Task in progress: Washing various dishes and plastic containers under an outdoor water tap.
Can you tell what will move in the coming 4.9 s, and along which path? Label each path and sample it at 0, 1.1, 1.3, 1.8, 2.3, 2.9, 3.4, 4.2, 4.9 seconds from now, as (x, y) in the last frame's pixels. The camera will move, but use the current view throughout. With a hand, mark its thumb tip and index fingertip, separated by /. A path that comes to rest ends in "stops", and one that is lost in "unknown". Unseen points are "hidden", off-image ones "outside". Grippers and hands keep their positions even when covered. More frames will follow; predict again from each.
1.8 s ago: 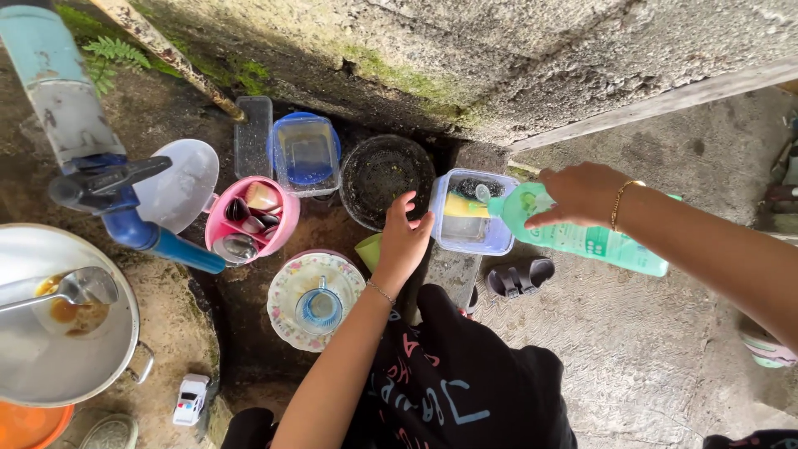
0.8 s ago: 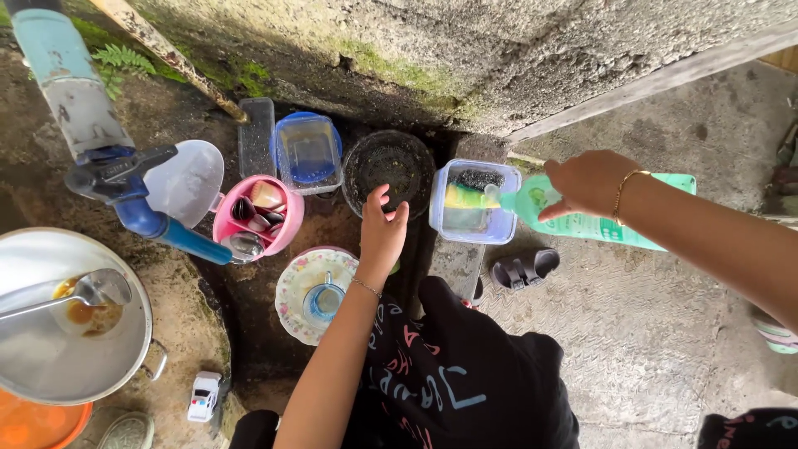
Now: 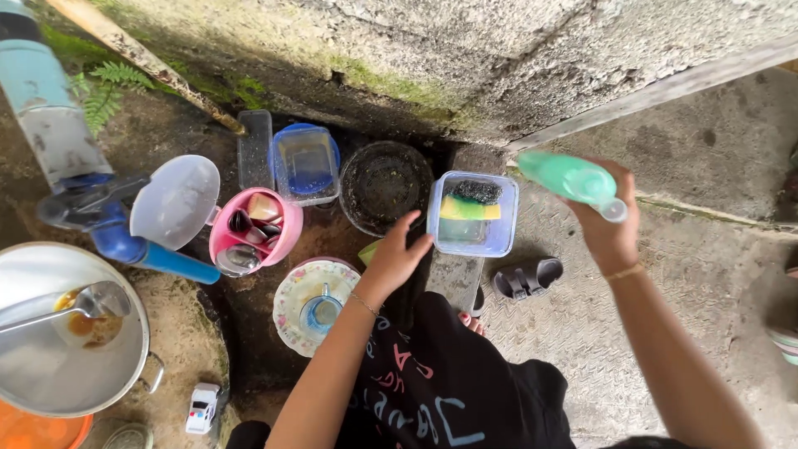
green dish soap bottle: (569, 178) (491, 148) stops
yellow and green sponge: (470, 208) (467, 212) (473, 207) (478, 204) (481, 188) (470, 186) (479, 189) (463, 203) (467, 191)
square translucent soap tub: (475, 213) (490, 201) (497, 200) (497, 198) (495, 200) (480, 207) (484, 206) (472, 203) (474, 198)
left hand: (427, 234)/(412, 210) (379, 224)/(370, 204) (347, 236)/(341, 218) (319, 254)/(317, 238) (347, 249)/(346, 232) (345, 245)/(347, 229) (343, 247)/(346, 233) (334, 242)/(337, 228) (334, 239)/(336, 224)
right hand: (551, 200)/(585, 168) (478, 225)/(482, 184) (474, 220)/(477, 180) (474, 210)/(488, 188) (478, 194)/(497, 183) (461, 205)/(485, 210) (473, 206)/(471, 195) (455, 216)/(475, 198) (477, 208)/(453, 186)

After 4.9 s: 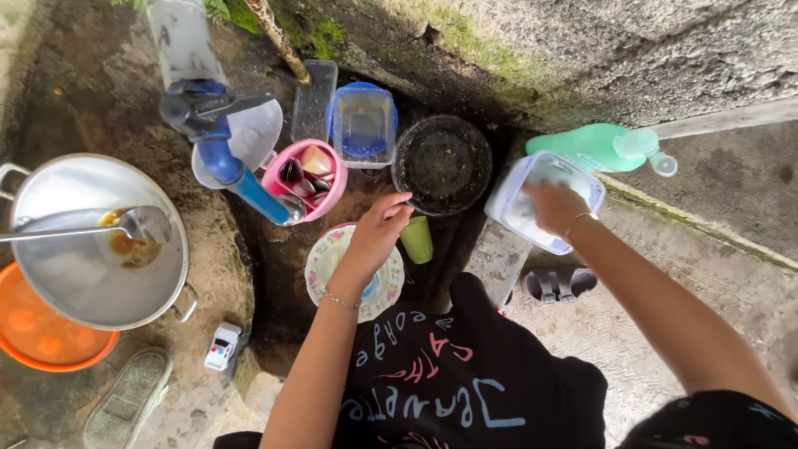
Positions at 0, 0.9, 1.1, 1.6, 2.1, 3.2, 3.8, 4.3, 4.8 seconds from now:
yellow and green sponge: (539, 192) (571, 237) (591, 210) (580, 225) (583, 219) (533, 195) (545, 187) (550, 182) (555, 178)
left hand: (407, 210)/(408, 196) (402, 205)/(404, 193) (400, 204)/(403, 192) (396, 203)/(400, 190) (396, 204)/(399, 192) (397, 194)/(401, 181) (394, 191)/(397, 178) (376, 251)/(366, 220) (388, 297)/(369, 248)
right hand: (539, 213)/(518, 186) (565, 208)/(543, 177) (577, 202)/(577, 175) (557, 206)/(560, 187) (547, 209)/(540, 179) (518, 208)/(536, 164) (550, 170)/(556, 161) (555, 200)/(562, 204) (540, 198)/(534, 187)

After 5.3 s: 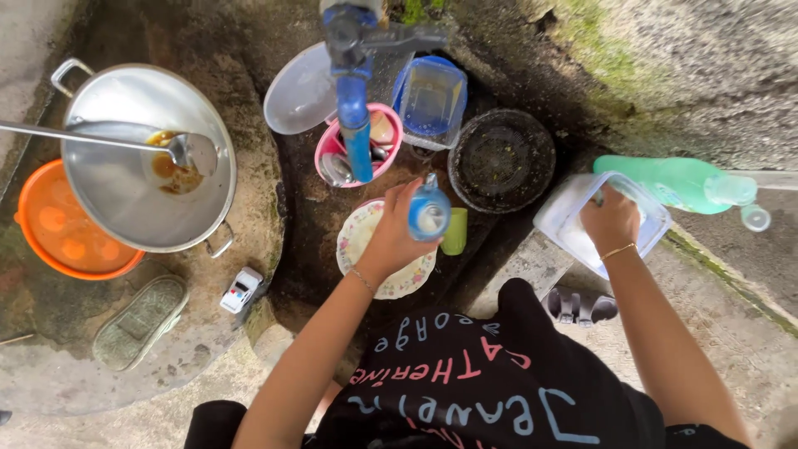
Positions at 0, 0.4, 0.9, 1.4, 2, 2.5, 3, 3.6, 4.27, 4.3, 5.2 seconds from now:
yellow and green sponge: (598, 197) (590, 205) (595, 201) (595, 220) (409, 200) (397, 192) (410, 187) (414, 150) (398, 197) (398, 198) (415, 191)
blue glass mug: (429, 213) (481, 212) (480, 207) (447, 204) (406, 200) (393, 200) (403, 184) (397, 169) (397, 193) stops
left hand: (437, 242)/(419, 181) (485, 222)/(471, 180) (476, 213)/(458, 175) (439, 186)/(439, 180) (394, 176)/(408, 181) (386, 180)/(405, 184) (397, 163)/(418, 172) (383, 151)/(392, 152) (385, 162)/(395, 157) (387, 161)/(400, 158) (390, 152)/(409, 158)
right hand: (591, 205)/(594, 194) (572, 214)/(592, 208) (582, 207)/(601, 195) (575, 220)/(595, 208) (392, 235)/(403, 204) (385, 232)/(393, 206) (385, 207)/(405, 191) (399, 148)/(404, 152) (389, 215)/(393, 179) (387, 218)/(388, 182) (395, 235)/(402, 186)

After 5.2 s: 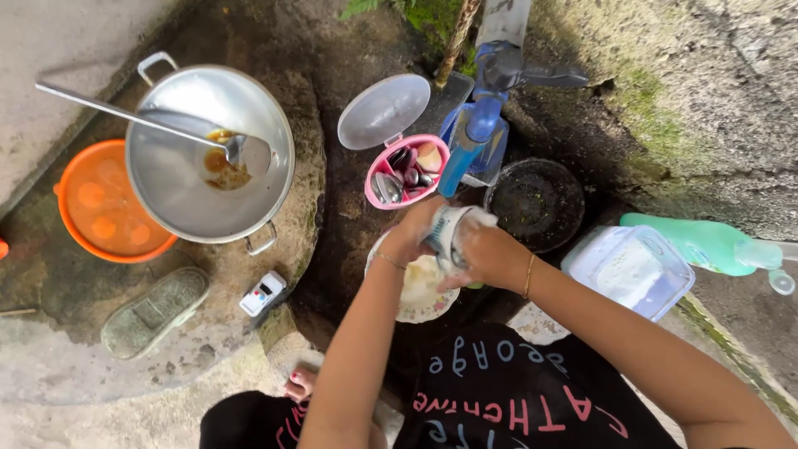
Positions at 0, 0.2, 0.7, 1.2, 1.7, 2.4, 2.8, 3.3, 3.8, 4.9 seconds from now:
yellow and green sponge: (466, 237) (459, 240) (467, 240) (498, 177) (529, 158) (477, 186) (486, 187) (628, 251) (635, 274) (601, 246)
blue glass mug: (451, 236) (451, 237) (451, 243) (469, 216) (500, 205) (478, 223) (355, 236) (329, 245) (337, 260) (337, 260)
green plastic cup: (474, 284) (474, 284) (474, 284) (474, 284) (474, 284) (474, 284) (474, 284) (474, 284) (474, 284) (519, 252)
left hand: (439, 195)/(456, 203) (444, 213)/(457, 224) (451, 219)/(478, 203) (452, 195)/(471, 192) (464, 202)/(476, 196) (484, 238)/(476, 234) (374, 246)/(368, 244) (338, 264)/(338, 261) (390, 237)/(385, 239) (501, 247)/(485, 253)
right hand: (442, 277)/(452, 230) (446, 271)/(452, 249) (449, 287)/(436, 235) (473, 200)/(474, 191) (510, 160)/(516, 152) (460, 194)/(474, 179) (473, 191)/(484, 184) (630, 239)/(630, 230) (602, 280)/(607, 273) (614, 257)/(610, 237)

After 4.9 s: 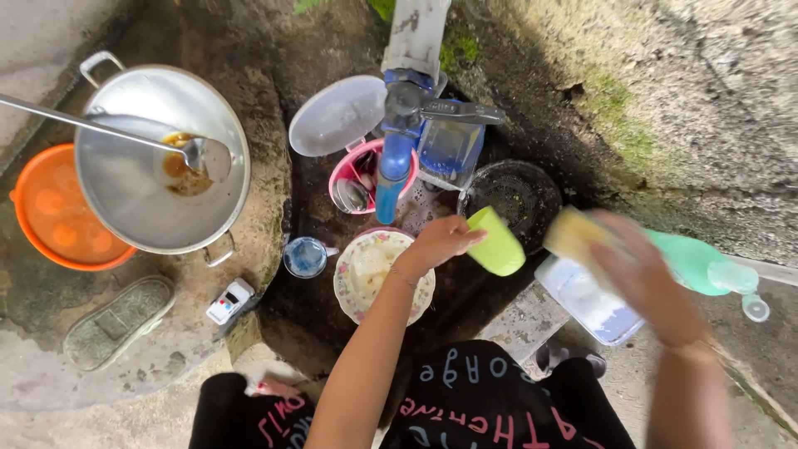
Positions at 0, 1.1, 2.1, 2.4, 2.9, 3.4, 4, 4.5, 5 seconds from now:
yellow and green sponge: (576, 236) (438, 201) (431, 221) (429, 236) (422, 236) (430, 241) (437, 214) (459, 186) (450, 188)
green plastic cup: (495, 242) (418, 225) (408, 214) (422, 227) (421, 227) (421, 227) (421, 203) (431, 237) (404, 192)
left hand: (480, 236)/(465, 242) (382, 197)/(402, 198) (395, 180)/(404, 185) (413, 188)/(412, 189) (401, 189)/(410, 191) (402, 187)/(415, 191) (400, 180)/(410, 177) (435, 190)/(456, 195) (400, 188)/(432, 183)
right hand: (588, 247)/(586, 225) (423, 183)/(429, 195) (427, 246)/(419, 236) (417, 254)/(418, 243) (417, 254)/(408, 234) (413, 258)/(417, 242) (416, 228)/(419, 214) (434, 209)/(443, 191) (443, 202)/(435, 177)

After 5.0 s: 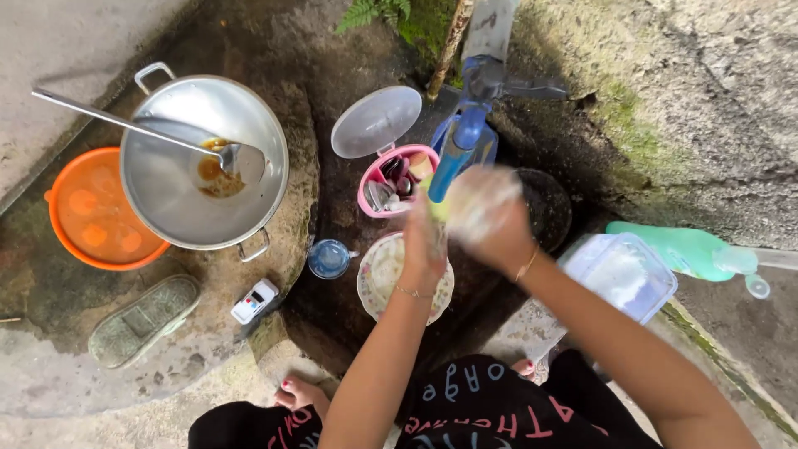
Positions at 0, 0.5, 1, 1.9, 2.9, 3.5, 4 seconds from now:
yellow and green sponge: (471, 202) (457, 202) (430, 199) (621, 271) (630, 278) (637, 258) (463, 227)
green plastic cup: (436, 200) (435, 218) (319, 286) (341, 298) stops
clear glass plate: (399, 274) (399, 274) (399, 274) (399, 274) (406, 273) (409, 265) (514, 233)
left hand: (420, 203)/(451, 199) (443, 227)/(452, 219) (343, 291)/(340, 287) (376, 283)/(360, 260) (363, 269)/(348, 262) (366, 256)/(357, 236) (439, 241)/(430, 219)
right hand: (465, 215)/(458, 192) (436, 218)/(436, 193) (434, 200)/(423, 189) (598, 282)/(600, 266) (595, 290)/(603, 286) (622, 290)/(651, 249) (453, 240)/(465, 227)

